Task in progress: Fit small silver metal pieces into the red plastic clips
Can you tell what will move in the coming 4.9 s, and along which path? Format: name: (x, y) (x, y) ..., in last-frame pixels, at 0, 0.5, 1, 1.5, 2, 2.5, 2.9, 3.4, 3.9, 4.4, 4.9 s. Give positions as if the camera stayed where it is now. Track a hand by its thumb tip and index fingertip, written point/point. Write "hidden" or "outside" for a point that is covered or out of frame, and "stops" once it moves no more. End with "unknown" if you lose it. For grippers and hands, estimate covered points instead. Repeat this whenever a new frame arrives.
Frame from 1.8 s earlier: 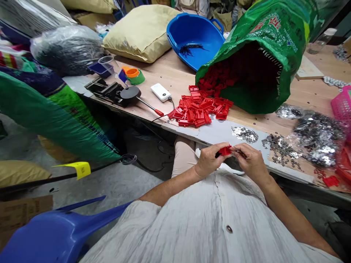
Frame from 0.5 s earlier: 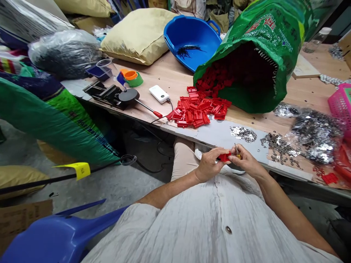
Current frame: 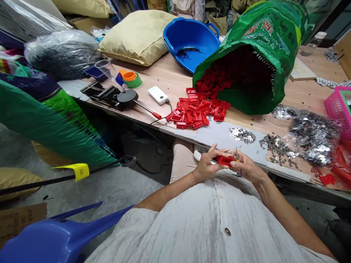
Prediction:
red plastic clip: (224, 160) (216, 149) (215, 149) (216, 148) (220, 147) (220, 147) (220, 147) (222, 148) (218, 143) stops
small yellow-handled screwdriver: (237, 156) (240, 143) (243, 133) (259, 139) (257, 146) (239, 152) (237, 154) (235, 154) (231, 149) (227, 146) (224, 146)
small silver metal piece: hidden hidden hidden (249, 139) (242, 145) (228, 149) (225, 151) hidden hidden hidden hidden
left hand: (230, 168)/(228, 158) (221, 155)/(217, 147) (219, 153)/(215, 146) (220, 151)/(216, 144) (221, 149)/(221, 139) (223, 150)/(222, 140) (223, 150)/(223, 139) (224, 152)/(225, 141) (224, 150)/(222, 139) (221, 147)/(226, 137) (220, 146)/(225, 139)
right hand: (230, 162)/(234, 158) (239, 137)/(238, 138) (239, 135)/(239, 135) (250, 139)/(248, 138) (246, 147)/(244, 147) (230, 151)/(227, 151) (228, 153)/(226, 154) (225, 158)/(225, 155) (232, 150)/(226, 142) (228, 148)/(224, 146) (226, 147)/(223, 147)

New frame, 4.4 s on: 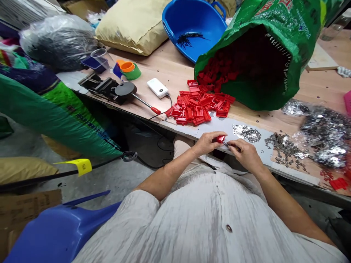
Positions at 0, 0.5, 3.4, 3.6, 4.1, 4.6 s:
left hand: (223, 145)/(229, 136) (222, 145)/(227, 137) (195, 126)/(187, 114) (196, 122)/(189, 114) (194, 119)/(190, 118) (202, 127)/(196, 124)

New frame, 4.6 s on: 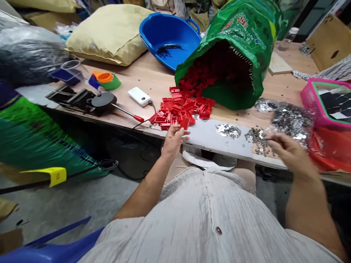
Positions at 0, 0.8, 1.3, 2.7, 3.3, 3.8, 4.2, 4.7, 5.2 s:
red plastic clip: (179, 128) (209, 152) (212, 151) (214, 154) (216, 159) (212, 157) (206, 151) stops
small yellow-handled screwdriver: hidden (258, 143) (247, 148) (229, 148) (227, 154) (227, 152) (239, 135) stops
left hand: (185, 129)/(179, 128) (211, 158)/(207, 148) (216, 155)/(216, 147) (219, 159)/(219, 151) (221, 165)/(220, 155) (212, 163)/(211, 153) (206, 155)/(206, 146) stops
right hand: (267, 143)/(265, 141) (251, 142)/(251, 142) (239, 149)/(238, 148) (222, 153)/(224, 152) (221, 158)/(225, 157) (221, 156)/(220, 151) (235, 136)/(235, 135) stops

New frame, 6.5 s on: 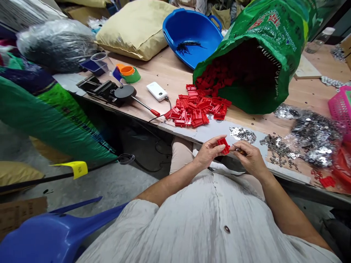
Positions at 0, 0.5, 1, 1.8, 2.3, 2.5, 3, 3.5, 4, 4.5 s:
red plastic clip: (223, 145) (225, 146) (220, 141) (221, 142) (219, 143) (224, 148) (224, 152) (211, 154) hidden hidden
red plastic clip: hidden hidden hidden hidden hidden hidden hidden hidden (218, 116) (217, 146)
small yellow-handled screwdriver: (241, 151) (241, 150) (231, 147) (226, 147) (232, 151) (232, 153) hidden hidden hidden hidden
left hand: (226, 146)/(227, 136) (227, 148)/(228, 138) (225, 148)/(228, 138) (223, 147)/(228, 140) (226, 148)/(224, 140) (224, 143)/(220, 146) (223, 146)/(223, 149) (217, 156)/(212, 154) (216, 158)/(214, 156) (220, 151)/(219, 143)
right hand: (232, 151)/(230, 151) (232, 153)/(231, 148) (233, 150)/(228, 146) (228, 148)/(224, 148) (232, 153)/(228, 145) (230, 155)/(225, 144) (232, 153)/(226, 151) (231, 133)/(228, 128) (221, 125)/(216, 121) (224, 159)/(213, 154)

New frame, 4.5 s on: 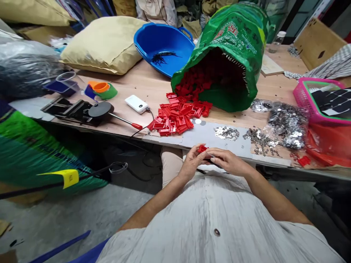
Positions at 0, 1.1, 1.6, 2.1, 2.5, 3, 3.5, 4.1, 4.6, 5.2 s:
red plastic clip: (202, 149) (210, 153) (209, 153) (209, 154) (210, 154) (210, 153) (209, 155) (211, 156) (212, 160) (207, 155)
small yellow-handled screwdriver: hidden hidden (250, 147) (245, 147) (228, 151) (223, 155) (222, 156) (225, 152) (225, 155) (226, 146)
small silver metal piece: hidden hidden (242, 145) (237, 148) (218, 151) hidden hidden hidden hidden hidden
left hand: (206, 153)/(205, 145) (209, 153)/(207, 149) (209, 154)/(207, 149) (214, 159)/(210, 151) (217, 160)/(213, 151) (216, 159)/(214, 149) (215, 160)/(214, 151) (215, 161)/(215, 152) (217, 166)/(215, 156) (207, 159)/(205, 151)
right hand: (210, 160)/(200, 158) (245, 143)/(242, 143) (245, 146)/(243, 144) (237, 147)/(239, 147) (220, 151)/(219, 151) (218, 154)/(214, 153) (217, 155)/(212, 154) (215, 154)/(220, 154) (217, 159)/(221, 157) (219, 151)/(218, 148)

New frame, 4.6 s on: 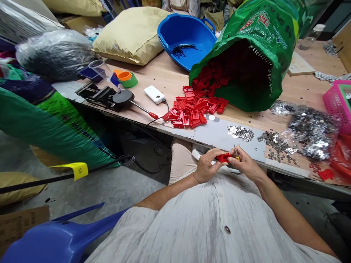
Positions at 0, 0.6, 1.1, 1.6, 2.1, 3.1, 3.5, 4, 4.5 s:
red plastic clip: (223, 157) (218, 151) (214, 147) (213, 146) (213, 147) (212, 140) (214, 142) (214, 140) (215, 139)
small yellow-handled screwdriver: (237, 154) (240, 146) (237, 129) hidden hidden (231, 142) (232, 145) (227, 145) (224, 144)
small silver metal piece: hidden hidden hidden hidden (228, 125) (220, 144) (223, 148) hidden hidden
left hand: (228, 164)/(227, 154) (219, 156)/(217, 148) (213, 150)/(212, 142) (213, 150)/(211, 143) (214, 150)/(212, 143) (213, 141)/(213, 131) (216, 143)/(217, 133) (220, 145)/(219, 136) (220, 145)/(223, 135)
right hand: (229, 157)/(232, 156) (231, 149)/(230, 147) (234, 129)/(233, 130) (231, 131)/(230, 132) (229, 124)/(229, 125) (221, 143)/(220, 145) (222, 149)/(221, 146) (228, 146)/(223, 141) (226, 146)/(221, 144)

